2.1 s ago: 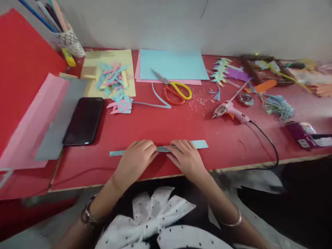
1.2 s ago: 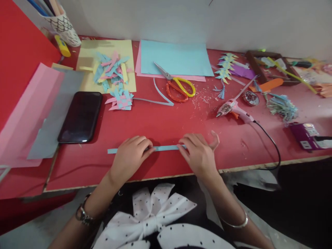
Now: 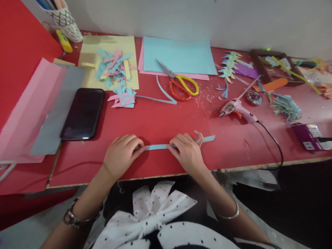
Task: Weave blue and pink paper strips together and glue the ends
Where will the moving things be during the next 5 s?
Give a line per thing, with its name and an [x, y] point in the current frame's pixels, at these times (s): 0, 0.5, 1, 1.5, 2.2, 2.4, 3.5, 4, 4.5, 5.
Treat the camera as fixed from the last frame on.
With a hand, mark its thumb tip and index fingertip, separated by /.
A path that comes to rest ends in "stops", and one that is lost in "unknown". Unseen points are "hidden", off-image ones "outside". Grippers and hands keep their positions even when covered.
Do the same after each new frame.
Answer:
light blue paper strip: [162, 147] [160, 146] [162, 146] [165, 146] [164, 146] [172, 145] [164, 144] [157, 145] [153, 144] [156, 142]
left hand: [147, 145]/[140, 148] [131, 147]/[124, 150] [132, 145]/[123, 150] [127, 146]/[122, 150] [194, 179]/[192, 149] [171, 179]/[174, 149] [126, 175]/[128, 148] [130, 158]/[128, 146] [138, 150]/[133, 154] [143, 141]/[145, 138]
right hand: [169, 141]/[172, 148] [181, 141]/[183, 147] [193, 139]/[195, 146] [207, 139]/[207, 145] [208, 139]/[206, 143] [207, 140]/[206, 144] [197, 155]/[201, 135] [168, 145]/[165, 142] [165, 142]/[160, 143] [159, 142]/[159, 145]

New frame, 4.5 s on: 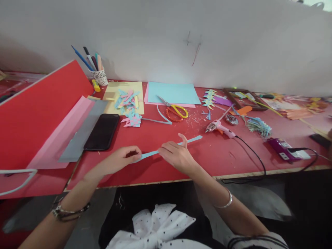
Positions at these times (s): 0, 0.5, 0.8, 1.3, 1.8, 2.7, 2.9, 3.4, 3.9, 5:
light blue paper strip: [155, 152] [157, 150] [157, 151] [158, 151] [155, 151] [156, 155] [158, 156] [161, 151] [161, 155] [159, 152]
left hand: [143, 155]/[139, 160] [148, 146]/[149, 148] [155, 151]/[148, 164] [145, 154]/[139, 166] [129, 156]/[123, 169] [152, 155]/[148, 161] [150, 158]/[147, 161] [142, 154]/[135, 161] [139, 158]/[133, 164] [131, 151]/[131, 157]
right hand: [164, 150]/[160, 152] [159, 150]/[159, 154] [162, 151]/[161, 155] [182, 150]/[183, 154] [204, 146]/[206, 150] [157, 158]/[159, 162] [158, 159]/[160, 162] [186, 151]/[187, 154] [190, 145]/[186, 143] [179, 151]/[183, 157]

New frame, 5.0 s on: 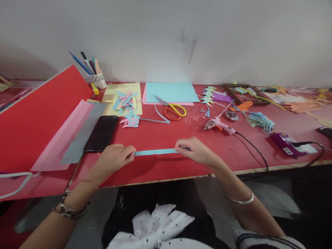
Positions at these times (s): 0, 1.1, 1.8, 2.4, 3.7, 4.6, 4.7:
light blue paper strip: [156, 151] [167, 149] [157, 149] [166, 124] [163, 166] stops
left hand: [128, 151]/[129, 157] [160, 151]/[153, 158] [151, 149]/[149, 153] [109, 131]/[108, 137] [161, 113]/[163, 121] [163, 113]/[160, 122] [162, 113]/[160, 122]
right hand: [175, 149]/[180, 155] [186, 146]/[184, 151] [161, 151]/[161, 150] [189, 131]/[194, 137] [160, 113]/[164, 118] stops

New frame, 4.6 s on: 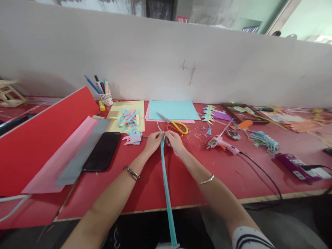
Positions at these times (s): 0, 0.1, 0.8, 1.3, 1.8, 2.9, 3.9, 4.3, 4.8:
light blue paper strip: [167, 188] [166, 188] [166, 180] [172, 172] [167, 172] [172, 162] [168, 156] [167, 154] [166, 151]

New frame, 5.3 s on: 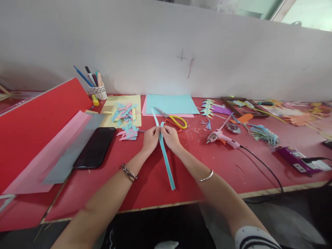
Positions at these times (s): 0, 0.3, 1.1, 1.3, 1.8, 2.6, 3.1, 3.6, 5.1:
light blue paper strip: [163, 147] [165, 142] [165, 140] [163, 141] [165, 139] [163, 139] stops
right hand: [161, 128]/[166, 135] [164, 126]/[167, 133] [166, 124]/[169, 132] [162, 126]/[166, 134] [166, 124]/[170, 132] [163, 125]/[166, 133] [165, 124]/[168, 132] stops

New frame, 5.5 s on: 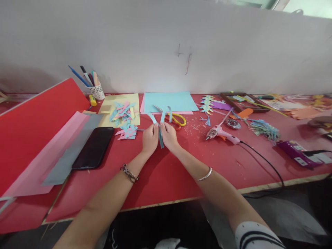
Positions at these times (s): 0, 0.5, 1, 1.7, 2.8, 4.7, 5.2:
light blue paper strip: [160, 133] [160, 133] [157, 126] [158, 124] [147, 115] [147, 130] [149, 135]
narrow light blue paper strip: hidden hidden hidden hidden [172, 115] [168, 125] [168, 125]
left hand: [157, 124]/[157, 133] [157, 124]/[157, 133] [158, 126]/[159, 134] [158, 125]/[160, 134] [150, 120]/[150, 131] [138, 117]/[152, 116] [148, 122]/[159, 120]

